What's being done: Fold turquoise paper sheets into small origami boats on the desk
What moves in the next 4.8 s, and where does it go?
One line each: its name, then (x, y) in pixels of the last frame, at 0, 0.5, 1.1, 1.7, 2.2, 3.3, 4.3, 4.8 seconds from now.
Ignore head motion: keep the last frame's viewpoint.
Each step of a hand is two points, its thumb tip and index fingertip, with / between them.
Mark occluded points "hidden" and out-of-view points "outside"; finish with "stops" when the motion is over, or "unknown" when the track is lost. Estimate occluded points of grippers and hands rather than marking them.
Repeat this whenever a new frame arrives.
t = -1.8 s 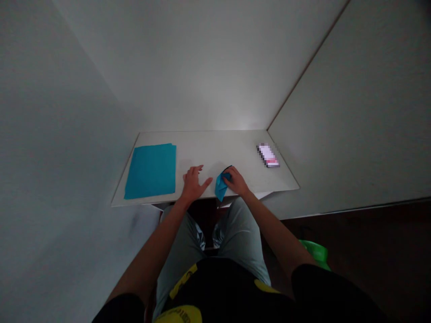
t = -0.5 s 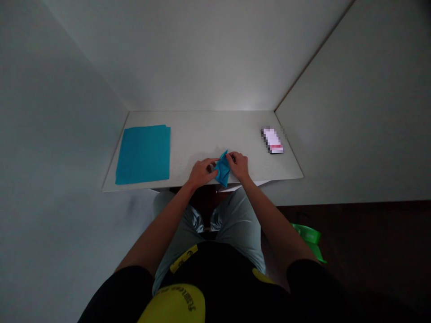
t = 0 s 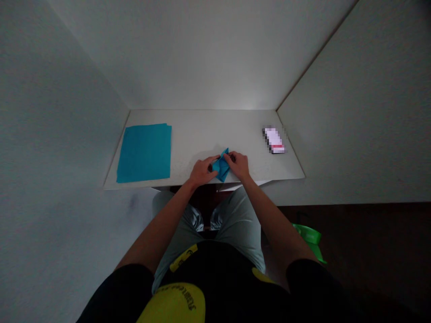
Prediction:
turquoise paper sheet: (222, 165) (223, 166) (226, 162) (230, 160) (232, 169) (216, 136) (207, 130) (203, 133)
left hand: (214, 172)/(220, 157) (215, 173)/(221, 159) (220, 163)/(222, 159) (218, 162)/(226, 159) (226, 174)/(229, 165) (216, 147)/(209, 126) (209, 126)/(205, 123) (203, 126)/(201, 123)
right hand: (223, 153)/(225, 159) (226, 155)/(227, 158) (237, 151)/(237, 157) (241, 162)/(242, 168) (251, 166)/(251, 172) (232, 120)/(230, 127) (208, 133)/(206, 129) (208, 134)/(204, 129)

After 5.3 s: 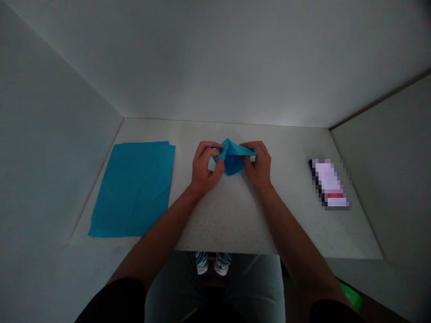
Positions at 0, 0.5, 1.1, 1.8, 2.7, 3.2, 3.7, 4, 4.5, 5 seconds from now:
turquoise paper sheet: (233, 156) (229, 156) (242, 134) (235, 186) (230, 193) (233, 194) (231, 197) (242, 217) (177, 217) (73, 195)
left hand: (224, 158)/(220, 160) (189, 135)/(191, 144) (211, 144)/(207, 151) (204, 188)/(201, 193) (232, 208)/(228, 184) (219, 222)/(205, 193) (223, 228)/(204, 195) (208, 251)/(213, 225) (109, 209)/(111, 212) (41, 259)/(78, 222)
right hand: (243, 153)/(239, 148) (250, 150)/(249, 144) (271, 145)/(264, 135) (270, 204)/(262, 199) (235, 188)/(236, 170) (255, 176)/(263, 158) (252, 212)/(254, 189) (285, 208)/(291, 186) (295, 214)/(297, 191) (291, 213)/(293, 192)

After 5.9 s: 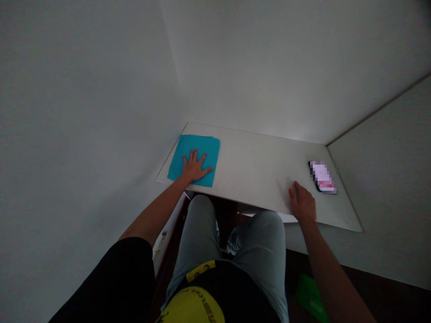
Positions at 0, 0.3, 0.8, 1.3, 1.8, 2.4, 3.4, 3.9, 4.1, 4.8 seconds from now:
turquoise paper sheet: (196, 160) (195, 160) (200, 154) (253, 181) (253, 184) (253, 196) (257, 177) (254, 176) (256, 177) (253, 186)
left hand: (211, 167)/(204, 153) (207, 175)/(201, 158) (200, 171)/(204, 164) (261, 213)/(261, 201) (247, 197)/(244, 178) (225, 205)/(237, 191) (238, 166)/(234, 172) (236, 166)/(234, 169) (239, 173)/(236, 169) (233, 165)/(236, 165)
right hand: (290, 189)/(293, 182) (290, 189)/(292, 182) (290, 189)/(292, 181) (290, 189)/(291, 181) (262, 196)/(259, 182) (273, 235)/(268, 199) (275, 179)/(276, 181) (273, 183)/(274, 182) (276, 181)/(279, 184) (282, 181)/(277, 180)

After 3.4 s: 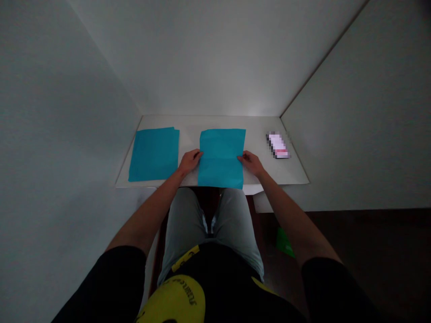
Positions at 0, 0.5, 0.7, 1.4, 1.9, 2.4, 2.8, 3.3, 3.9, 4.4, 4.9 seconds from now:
turquoise paper sheet: (222, 158) (220, 158) (221, 159) (221, 167) (220, 167) (222, 168) (222, 168) (220, 166) (218, 163) (219, 169) (219, 168)
left hand: (203, 152)/(200, 158) (201, 152)/(200, 155) (205, 158)/(202, 155) (198, 152)/(201, 151) (222, 170)/(223, 156) (211, 166)/(197, 150) (210, 168)/(211, 158) (219, 169)/(219, 157) (211, 175)/(210, 161) (207, 168)/(210, 161) (211, 184)/(208, 166)
right hand: (237, 156)/(240, 158) (236, 161)/(239, 159) (238, 158)/(242, 160) (245, 156)/(241, 157) (217, 166)/(216, 154) (234, 164)/(244, 149) (232, 168)/(233, 153) (219, 174)/(218, 160) (227, 176)/(226, 160) (234, 166)/(229, 160) (226, 181)/(229, 164)

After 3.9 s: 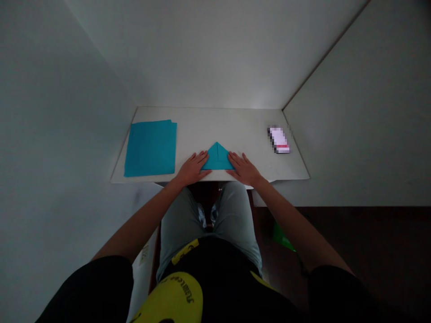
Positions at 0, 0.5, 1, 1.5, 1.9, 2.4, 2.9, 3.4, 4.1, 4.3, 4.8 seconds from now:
turquoise paper sheet: (218, 158) (219, 164) (219, 163) (219, 173) (219, 161) (220, 175) (220, 173) (220, 171) (216, 169) (219, 168) (220, 170)
left hand: (210, 170)/(210, 156) (207, 162)/(209, 156) (211, 179)/(208, 160) (198, 173)/(197, 173) (202, 158)/(198, 148) (199, 184)/(206, 177) (204, 172)/(205, 167) (206, 171)/(201, 163) (203, 165)/(197, 162) (201, 166)/(198, 161) (199, 172)/(202, 165)
right hand: (227, 171)/(226, 154) (234, 161)/(229, 155) (226, 176)/(229, 159) (239, 174)/(236, 173) (234, 156)/(237, 146) (240, 183)/(233, 175) (235, 168)/(235, 163) (235, 167)/(235, 156) (232, 166)/(235, 167) (235, 163)/(236, 163) (237, 169)/(232, 161)

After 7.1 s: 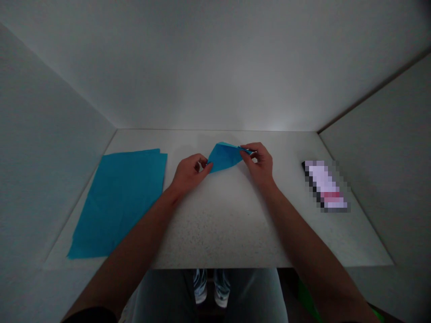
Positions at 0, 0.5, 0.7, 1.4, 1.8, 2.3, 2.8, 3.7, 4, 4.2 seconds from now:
turquoise paper sheet: (224, 156) (220, 165) (221, 165) (221, 169) (221, 167) (223, 160) (222, 161) (219, 163) stops
left hand: (211, 165)/(206, 167) (209, 171)/(212, 164) (209, 170)/(211, 166) (209, 168)/(212, 165) (211, 170)/(211, 162) (213, 169)/(210, 160) (212, 166)/(206, 167) (220, 176)/(213, 171) (220, 176)/(209, 168) (217, 173)/(209, 164)
right hand: (241, 152)/(240, 148) (224, 177)/(219, 170) (228, 174)/(226, 168) (232, 164)/(232, 161) (230, 165)/(237, 165) (233, 160)/(232, 150) (233, 157)/(235, 155) (221, 169)/(221, 149) (218, 174)/(217, 152) (221, 170)/(218, 153)

